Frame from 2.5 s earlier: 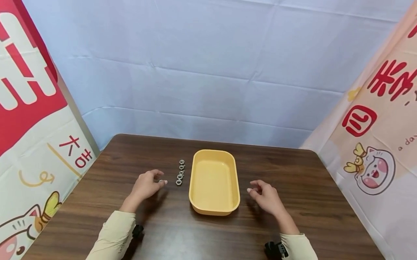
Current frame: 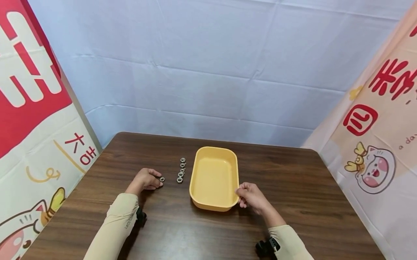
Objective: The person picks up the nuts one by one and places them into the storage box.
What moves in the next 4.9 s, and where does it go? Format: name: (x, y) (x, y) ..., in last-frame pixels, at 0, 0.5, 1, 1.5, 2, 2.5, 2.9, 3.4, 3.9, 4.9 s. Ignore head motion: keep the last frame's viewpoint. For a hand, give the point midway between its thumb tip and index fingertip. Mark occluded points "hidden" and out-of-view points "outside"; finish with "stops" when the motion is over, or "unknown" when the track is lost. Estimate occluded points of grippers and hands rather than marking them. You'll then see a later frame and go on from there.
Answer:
small silver hex nut: (162, 179) (162, 179) (164, 179) (164, 180) (163, 179) (164, 176) (167, 174) (172, 173) (178, 173) (191, 171)
left hand: (167, 181) (169, 181) (169, 181) (169, 181) (168, 181) (169, 176) (172, 173) (176, 173) (182, 173) (196, 171)

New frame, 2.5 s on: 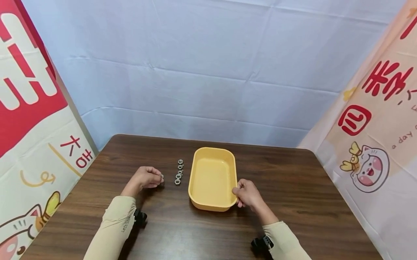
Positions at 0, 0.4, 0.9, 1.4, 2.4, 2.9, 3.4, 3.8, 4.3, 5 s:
small silver hex nut: (162, 178) (165, 176) (170, 175) (176, 175) (189, 173) (195, 173) (200, 170) (203, 170) (207, 172) (210, 177)
left hand: (167, 178) (170, 175) (174, 175) (180, 175) (194, 172) (200, 173) (204, 169) (208, 167) (213, 168) (216, 175)

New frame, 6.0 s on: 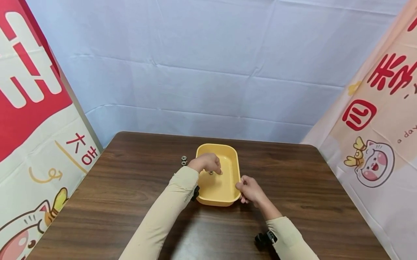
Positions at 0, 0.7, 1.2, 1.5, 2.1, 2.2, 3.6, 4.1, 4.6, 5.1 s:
left hand: (225, 172) (220, 166) (211, 165) (208, 166) (201, 170) (200, 171) (185, 180) stops

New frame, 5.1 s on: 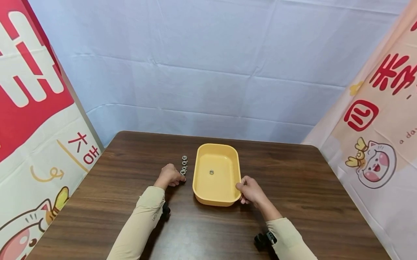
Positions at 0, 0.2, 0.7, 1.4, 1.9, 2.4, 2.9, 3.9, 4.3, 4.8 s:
large silver hex nut: (184, 178) (184, 178) (183, 177) (180, 175) (179, 175) (179, 177) (181, 174) (188, 168) (194, 167) (198, 166)
left hand: (188, 179) (188, 179) (188, 179) (184, 180) (183, 178) (183, 178) (185, 174) (193, 169) (199, 169) (204, 168)

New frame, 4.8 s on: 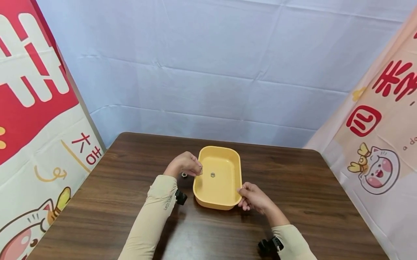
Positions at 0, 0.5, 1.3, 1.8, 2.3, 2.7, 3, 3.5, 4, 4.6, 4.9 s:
large silver hex nut: (201, 168) (205, 171) (214, 175) (217, 176) (223, 180) stops
left hand: (206, 171) (210, 171) (218, 172) (223, 173) (224, 171) (226, 173) (228, 175) (230, 170) (220, 167) (210, 167) (206, 169)

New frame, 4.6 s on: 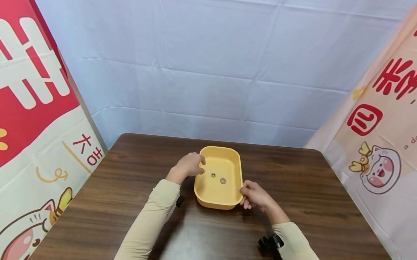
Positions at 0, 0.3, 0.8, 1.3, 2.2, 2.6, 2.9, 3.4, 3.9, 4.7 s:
left hand: (210, 167) (206, 169) (201, 172) (197, 173) (190, 177) (189, 178) (190, 178) (190, 175) (190, 177) (188, 178)

